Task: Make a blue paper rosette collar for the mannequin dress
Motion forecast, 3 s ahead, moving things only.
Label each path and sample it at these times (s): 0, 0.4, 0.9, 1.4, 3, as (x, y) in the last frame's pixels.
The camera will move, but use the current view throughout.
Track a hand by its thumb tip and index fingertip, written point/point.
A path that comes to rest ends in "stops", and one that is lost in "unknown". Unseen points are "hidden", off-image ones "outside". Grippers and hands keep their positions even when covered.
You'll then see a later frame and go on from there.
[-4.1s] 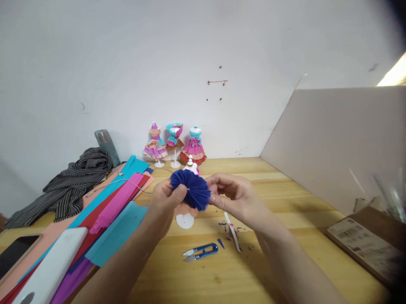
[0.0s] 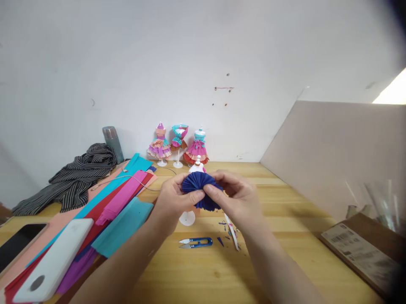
blue pleated paper rosette: (202, 189) (207, 189) (192, 183) (208, 202) (179, 159)
left hand: (209, 190)/(204, 180) (211, 197)/(205, 181) (200, 184)/(199, 180) (208, 196)/(210, 199) (175, 159)/(179, 160)
right hand: (205, 185)/(204, 181) (207, 180)/(211, 179) (233, 165)/(230, 164) unknown

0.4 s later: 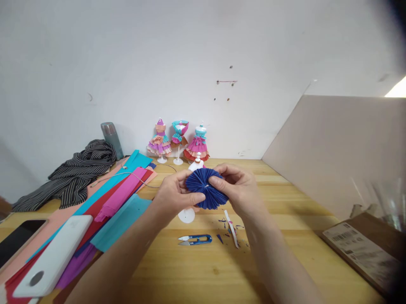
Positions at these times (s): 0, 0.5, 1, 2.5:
blue pleated paper rosette: (206, 187) (191, 182) (207, 201) (177, 156)
left hand: (210, 196)/(205, 179) (198, 182)/(198, 178) (207, 195)/(209, 198) (173, 156)/(177, 158)
right hand: (206, 178)/(211, 177) (233, 162)/(230, 161) unknown

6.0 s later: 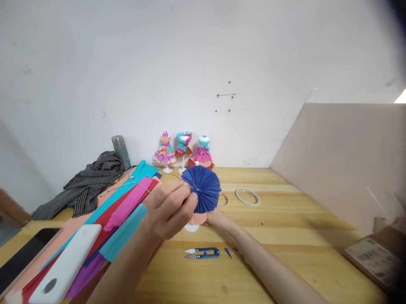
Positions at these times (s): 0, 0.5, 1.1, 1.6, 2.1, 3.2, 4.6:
blue pleated paper rosette: (201, 188) (200, 185) (217, 196) (213, 198) (214, 203) stops
left hand: (190, 198)/(197, 199) (200, 191)/(193, 184) (219, 199)/(213, 191) (222, 206)/(215, 191) (223, 207)/(217, 194) (221, 199)/(214, 194) (222, 198)/(216, 194)

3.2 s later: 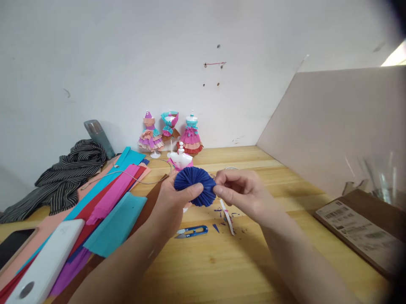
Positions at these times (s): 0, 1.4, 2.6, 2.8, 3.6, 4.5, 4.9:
blue pleated paper rosette: (195, 186) (195, 186) (202, 192) (206, 197) (194, 184) (194, 183) (199, 187)
left hand: (205, 183)/(199, 177) (206, 182)/(200, 177) (215, 193)/(211, 189) (220, 200)/(213, 201) (205, 182)/(204, 179) (204, 181)/(200, 177) (209, 186)/(205, 182)
right hand: (209, 188)/(220, 196) (211, 185)/(220, 197) (212, 183)/(216, 191) (210, 185)/(213, 192) (218, 178)/(216, 182) (214, 178)/(219, 190) (205, 181)/(207, 179)

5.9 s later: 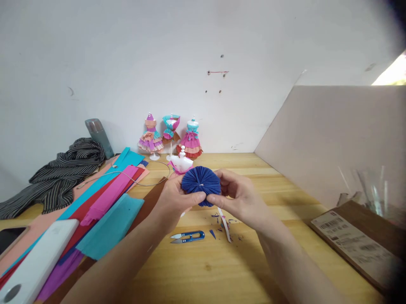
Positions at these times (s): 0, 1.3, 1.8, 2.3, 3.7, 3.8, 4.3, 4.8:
blue pleated paper rosette: (201, 185) (182, 178) (178, 170) (178, 166) (170, 157) (171, 157) (175, 153) (178, 147)
left hand: (211, 194)/(207, 182) (159, 155)/(164, 160) (164, 158)/(171, 168) (168, 165)/(168, 167) (183, 156)/(181, 156) (184, 156)/(183, 156) (186, 152)/(186, 154) (179, 152)/(179, 151)
right hand: (204, 199)/(205, 186) (191, 176)/(188, 178) (187, 167)/(184, 167) (186, 159)/(183, 147) (179, 152)/(182, 156) (179, 153)/(182, 156) (189, 138)/(179, 139) (184, 143)/(186, 146)

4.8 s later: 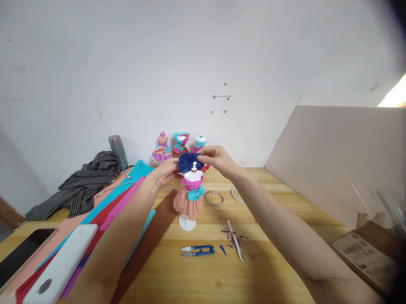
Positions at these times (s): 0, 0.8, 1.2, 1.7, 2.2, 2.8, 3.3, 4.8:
blue pleated paper rosette: (190, 161) (189, 165) (176, 155) (203, 186) (212, 190) (211, 191) (208, 190) (212, 201)
left hand: (191, 165)/(191, 165) (187, 165)/(190, 165) (172, 150)/(173, 155) (197, 176)/(200, 186) (215, 195)/(208, 192) (213, 195)/(208, 191) (212, 194)/(209, 188) (219, 211)/(211, 187)
right hand: (196, 158)/(197, 160) (195, 164)/(194, 163) (208, 152)/(207, 144) (205, 191)/(206, 187) (205, 203)/(203, 193) (213, 193)/(218, 197) (208, 198)/(207, 193) (215, 196)/(217, 196)

